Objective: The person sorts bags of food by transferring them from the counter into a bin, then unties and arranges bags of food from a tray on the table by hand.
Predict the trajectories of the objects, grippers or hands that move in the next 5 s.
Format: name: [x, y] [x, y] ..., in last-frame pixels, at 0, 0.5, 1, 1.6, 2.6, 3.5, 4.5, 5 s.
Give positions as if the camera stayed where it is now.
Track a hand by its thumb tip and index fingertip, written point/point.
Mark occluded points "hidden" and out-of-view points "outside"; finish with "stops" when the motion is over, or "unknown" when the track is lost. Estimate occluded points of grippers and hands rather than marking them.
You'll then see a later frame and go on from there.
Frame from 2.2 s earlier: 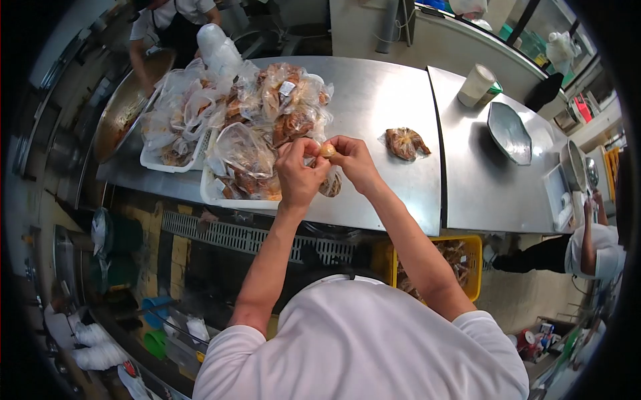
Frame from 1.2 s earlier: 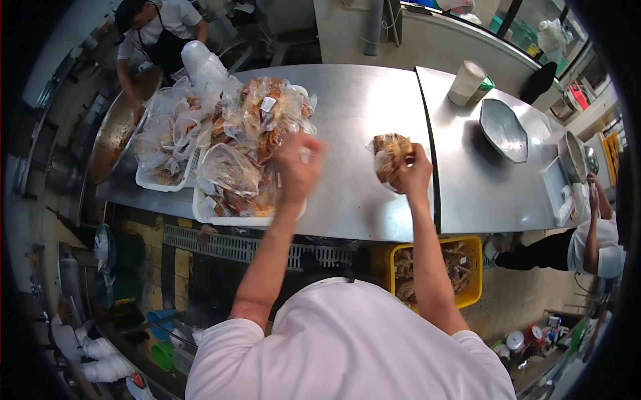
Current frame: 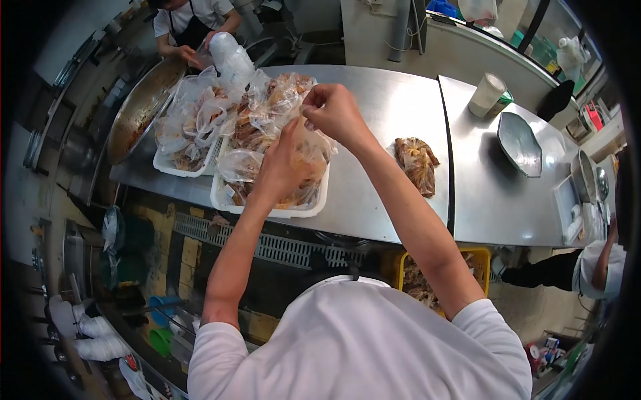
clear bag of brown meat: [309, 158] [321, 142] [341, 190] [348, 159] [367, 178] [387, 174] stops
clear bag of brown meat: [241, 170] [241, 170] [241, 170] [241, 170] [241, 170] [248, 171] [307, 152] [316, 173]
left hand: [298, 143]/[294, 120] [318, 116]/[324, 110] [311, 118]/[312, 120] [340, 178]/[332, 172] [365, 163]/[362, 158] [225, 134]/[225, 134] [323, 163]/[305, 132] [325, 169]/[318, 150]
right hand: [306, 108]/[308, 111] [317, 142]/[324, 118] [320, 169]/[320, 170] [353, 155]/[352, 146] [370, 169]/[363, 167] [264, 161]/[268, 145] [315, 157]/[308, 159] [316, 171]/[323, 171]

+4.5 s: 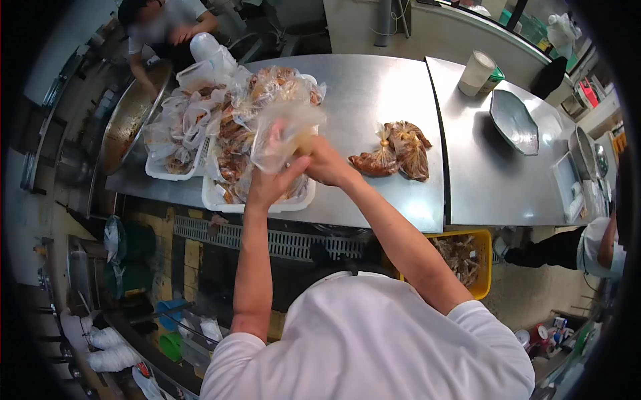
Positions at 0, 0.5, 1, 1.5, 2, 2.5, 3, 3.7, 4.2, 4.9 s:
clear bag of brown meat: [286, 145] [297, 165] [281, 181] [321, 173] [375, 173] [393, 138] stops
clear bag of brown meat: hidden hidden hidden [280, 94] [280, 94] [278, 94] [289, 120] [322, 141] [335, 178] [305, 154]
left hand: [305, 154]/[284, 124] [305, 160]/[295, 141] [292, 162]/[301, 162] [311, 162]/[304, 146] [365, 162]/[363, 158] [274, 96]/[264, 90] [248, 90]/[242, 92] [307, 124]/[296, 91] [294, 173]/[289, 172] [300, 134]/[306, 128]
right hand: [297, 149]/[291, 152] [299, 163]/[307, 163] [287, 157]/[288, 162] [319, 156]/[317, 154] [369, 164]/[370, 158] [371, 137]/[376, 119] [285, 92]/[289, 84] [329, 138]/[320, 125] [319, 182]/[320, 169] [314, 136]/[314, 135]

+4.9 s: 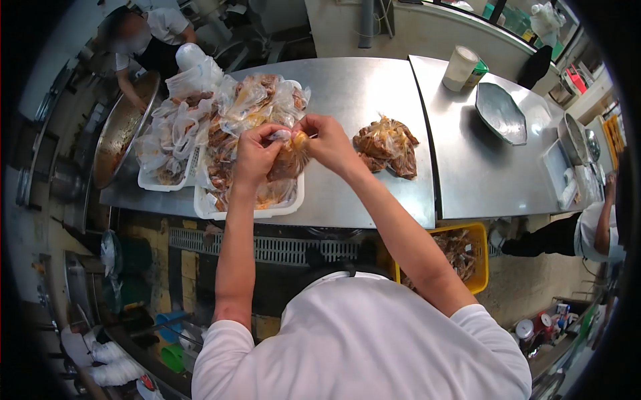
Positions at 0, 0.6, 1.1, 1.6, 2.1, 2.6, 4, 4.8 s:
clear bag of brown meat: [400, 132] [400, 132] [400, 132] [400, 132] [400, 132] [400, 132] [408, 177] hidden
clear bag of brown meat: [404, 163] [404, 163] [404, 163] hidden hidden hidden [451, 321] hidden
clear bag of brown meat: [371, 162] [371, 162] [371, 162] [371, 162] [371, 162] [375, 163] [399, 202] hidden
clear bag of brown meat: [381, 140] [381, 140] [381, 140] [381, 140] [413, 160] [389, 193] [454, 307] hidden
clear bag of brown meat: [289, 157] [323, 160] [348, 185] [391, 179] [398, 188] hidden hidden hidden
left hand: [285, 138]/[290, 132] [314, 153]/[305, 144] [345, 181]/[340, 170] [379, 173]/[369, 155] [365, 184]/[368, 179] [366, 178]/[373, 148] [390, 202]/[398, 193] [432, 236]/[437, 217]
right hand: [298, 139]/[298, 138] [316, 146]/[316, 144] [340, 181]/[344, 171] [393, 170]/[395, 154] [409, 163]/[421, 148] [396, 206]/[395, 179] [442, 329]/[457, 318] [462, 286]/[471, 287]

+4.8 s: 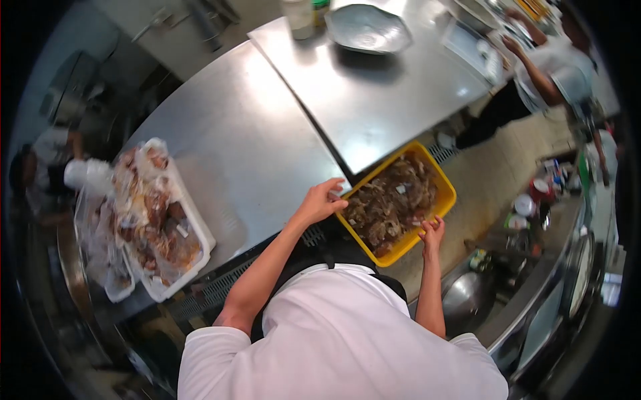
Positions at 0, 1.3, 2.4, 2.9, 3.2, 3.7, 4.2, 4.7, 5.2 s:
clear bag of brown meat: hidden [96, 226] [114, 235] [133, 269] [136, 259] [131, 256] [158, 225] [211, 179] [214, 160]
left hand: [347, 203]/[343, 180] [65, 195]/[68, 196] [115, 234]/[94, 222] [89, 250]/[101, 253] [146, 252]/[135, 239] [116, 238]/[119, 233] [150, 210]/[140, 206] [208, 174]/[205, 177] [105, 173]/[103, 171]
right hand: [423, 220]/[434, 215] [86, 202]/[80, 186] [115, 224]/[112, 217] [141, 259]/[142, 253] [135, 252]/[135, 247] [118, 240]/[119, 239] [153, 212]/[155, 213] [225, 154]/[229, 152] [122, 183]/[103, 160]

